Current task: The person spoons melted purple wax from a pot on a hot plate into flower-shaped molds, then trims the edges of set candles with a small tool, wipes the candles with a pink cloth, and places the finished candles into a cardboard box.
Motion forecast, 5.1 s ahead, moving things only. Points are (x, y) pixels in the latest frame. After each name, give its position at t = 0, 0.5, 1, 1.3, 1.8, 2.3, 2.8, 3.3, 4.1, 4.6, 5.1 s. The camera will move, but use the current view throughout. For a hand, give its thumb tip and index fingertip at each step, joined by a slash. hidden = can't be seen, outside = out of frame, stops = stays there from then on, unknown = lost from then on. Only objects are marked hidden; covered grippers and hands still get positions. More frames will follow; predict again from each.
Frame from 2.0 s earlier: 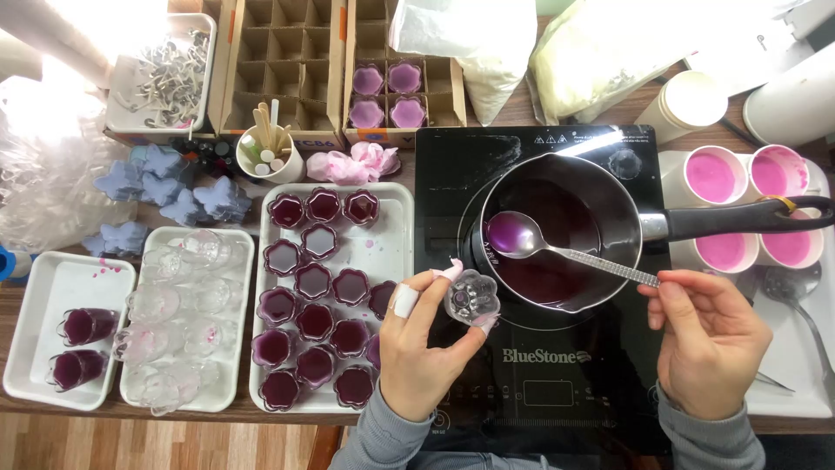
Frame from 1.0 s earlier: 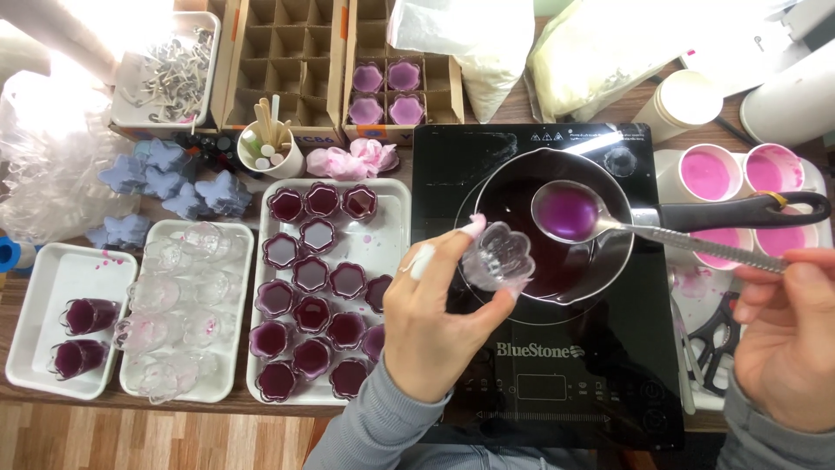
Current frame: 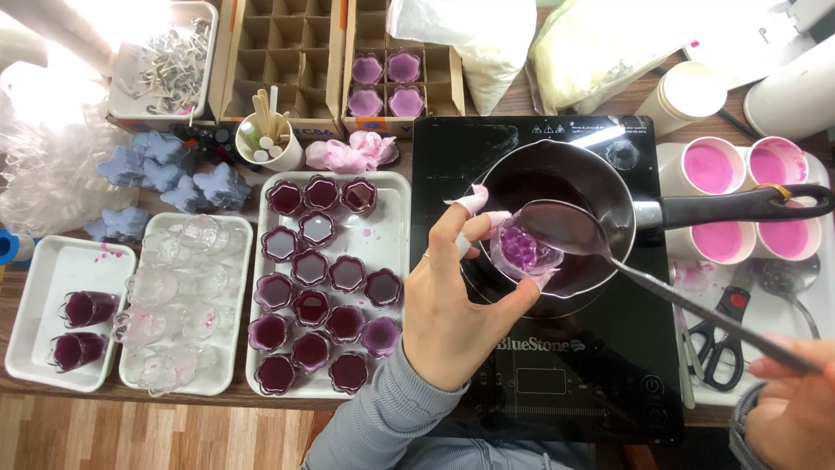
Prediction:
long metal spoon: (647, 240) (653, 231) (575, 247) (561, 256) (571, 251) (643, 219) (645, 251) (643, 291) (622, 223) (567, 246) (562, 253)
clear flower-shaped mold: (524, 249) (485, 269) (468, 286) (470, 286) (470, 282) (512, 268) (524, 258) (523, 258) (491, 269) (441, 270) (454, 273)
left hand: (536, 275)/(470, 196) (504, 294)/(432, 229) (486, 309)/(418, 249) (486, 311)/(418, 251) (485, 307)/(419, 247) (522, 298)/(465, 225) (537, 280)/(471, 201) (537, 281)/(468, 210) (505, 298)/(440, 234) (462, 294)/(389, 239) (473, 299)/(409, 240)

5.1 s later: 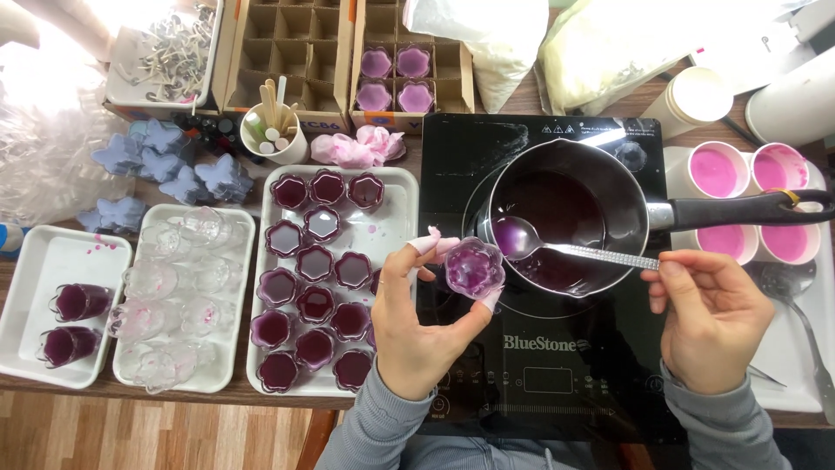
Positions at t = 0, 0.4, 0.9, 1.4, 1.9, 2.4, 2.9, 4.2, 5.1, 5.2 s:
long metal spoon: (574, 251) (592, 240) (659, 215) (661, 228) (661, 253) (668, 248) (628, 227) (545, 228) (600, 244) (592, 247)
clear flower-shaped mold: (474, 268) (487, 265) (528, 254) (552, 240) (555, 242) (548, 250) (483, 273) (475, 304) (473, 297) (474, 296)
left hand: (490, 294)/(429, 234) (500, 295)/(447, 228) (538, 281)/(488, 203) (568, 262)/(511, 176) (568, 265)/(509, 182) (557, 278)/(499, 195) (495, 300)/(426, 233) (479, 325)/(451, 280) (478, 321)/(455, 276) (479, 321)/(455, 273)
right hand: (669, 264)/(668, 260) (702, 258)/(697, 254) (799, 249)/(793, 253) (820, 263)/(801, 262) (826, 326)/(790, 316) (833, 291)/(808, 304) (754, 230)/(756, 225) (583, 237)/(571, 215) (687, 238)/(668, 247) (681, 239)/(668, 248)

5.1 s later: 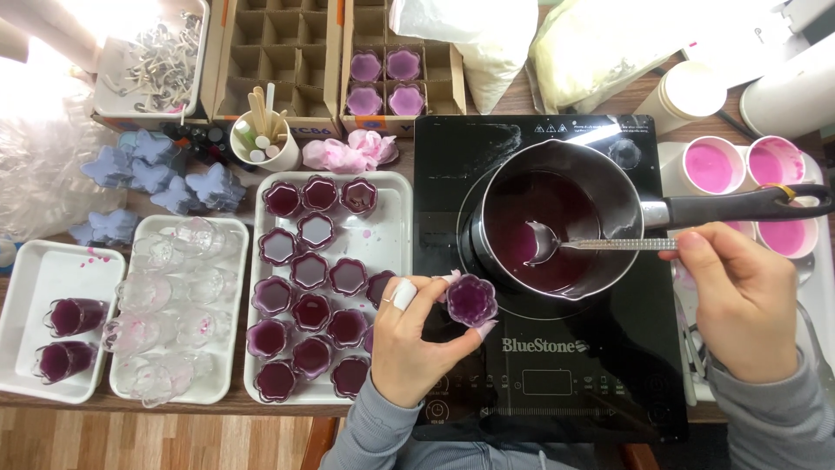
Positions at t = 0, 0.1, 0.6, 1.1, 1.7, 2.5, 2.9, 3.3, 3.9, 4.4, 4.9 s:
long metal spoon: (598, 244) (590, 247) (569, 256) (591, 241) (646, 224) (635, 280) (654, 242) (600, 228) (573, 260) (599, 233) (656, 208)
clear flower-shaped mold: (471, 300) (471, 299) (474, 290) (477, 283) (521, 261) (532, 256) (527, 260) (496, 269) (482, 271) (504, 268) (536, 249)
left hand: (477, 325)/(452, 280) (478, 324)/(452, 277) (479, 314)/(453, 265) (481, 311)/(453, 261) (526, 290)/(498, 237) (535, 281)/(510, 227) (527, 288)/(503, 234) (503, 295)/(473, 245) (494, 296)/(462, 247) (511, 298)/(482, 245) (544, 273)/(514, 219)
right hand: (685, 237)/(666, 246) (679, 238)/(666, 246) (660, 259)/(645, 268) (704, 260)/(687, 268) (797, 254)/(782, 286) (792, 355)/(797, 361) (820, 261)/(790, 296) (690, 238)/(680, 264) (662, 258)/(650, 274) (714, 250)/(700, 263) (800, 238)/(783, 264)

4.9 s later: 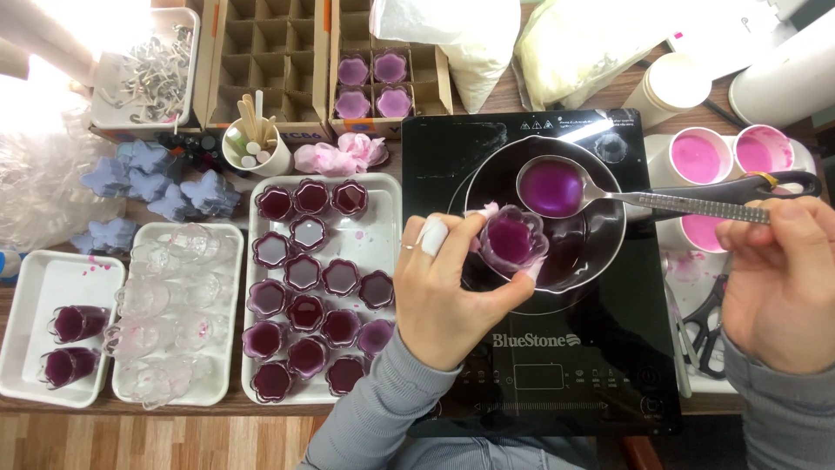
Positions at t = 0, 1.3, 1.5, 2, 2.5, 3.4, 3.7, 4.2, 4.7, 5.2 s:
long metal spoon: (639, 198) (668, 216) (629, 215) (578, 225) (559, 245) (645, 216) (636, 241) (639, 226) (642, 213) (567, 238)
clear flower-shaped mold: (513, 240) (503, 249) (494, 254) (487, 265) (479, 268) (513, 249) (513, 248) (511, 249) (490, 258) (459, 271)
left hand: (523, 264)/(490, 212) (511, 279)/(478, 227) (499, 285)/(467, 233) (490, 295)/(461, 237) (483, 298)/(452, 248) (515, 277)/(486, 223) (522, 271)/(491, 218) (515, 273)/(486, 221) (495, 289)/(463, 235) (470, 295)/(434, 246)
right hand: (781, 222)/(766, 249) (820, 279)/(787, 292) (765, 260)/(735, 272) (665, 229)/(656, 256) (652, 241)/(637, 256) (791, 223)/(780, 265) (795, 246)/(780, 290) unknown

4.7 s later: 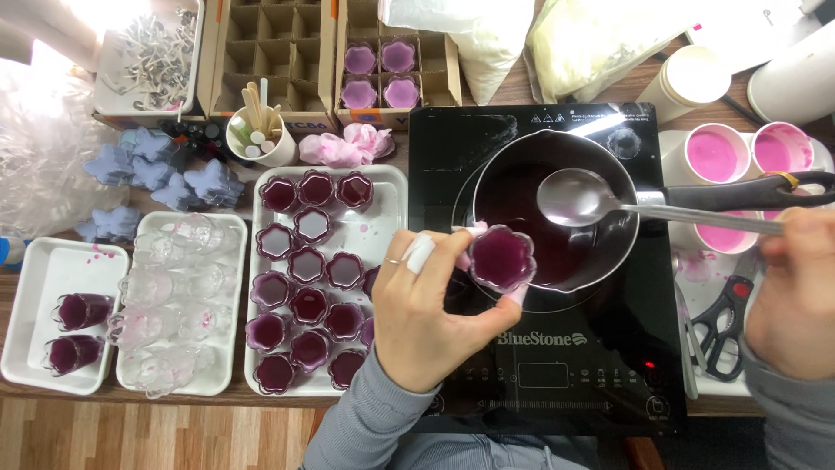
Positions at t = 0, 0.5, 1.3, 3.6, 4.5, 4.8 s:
long metal spoon: (655, 211) (578, 237) (603, 221) (662, 200) (605, 225) (643, 209)
clear flower-shaped mold: (501, 257) (469, 270) (480, 262) (515, 243) (503, 244) (504, 242)
left hand: (505, 289)/(475, 234) (480, 294)/(444, 244) (487, 293)/(455, 237) (515, 274)/(487, 220) (505, 274)/(477, 218) (507, 273)/(480, 216)
right hand: (788, 252)/(766, 253) (666, 234)/(659, 262) (721, 231)/(709, 248) (809, 235)/(768, 240) (720, 229)/(699, 249) (775, 226)/(764, 245)

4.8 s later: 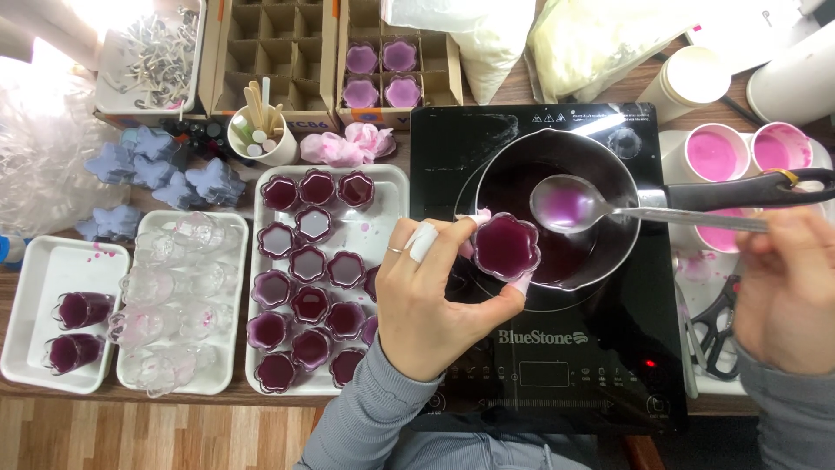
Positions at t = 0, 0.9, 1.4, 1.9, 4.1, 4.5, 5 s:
long metal spoon: (645, 213) hidden hidden hidden (573, 286) (499, 295) (478, 268)
clear flower-shaped mold: (505, 247) (516, 250) (519, 249) (517, 250) (424, 263) (374, 261) (368, 245)
left hand: (508, 277)/(481, 221) (520, 275)/(491, 219) (523, 279)/(491, 223) (519, 279)/(489, 226) (435, 292)/(397, 238) (387, 289)/(346, 241) (376, 275)/(346, 224)

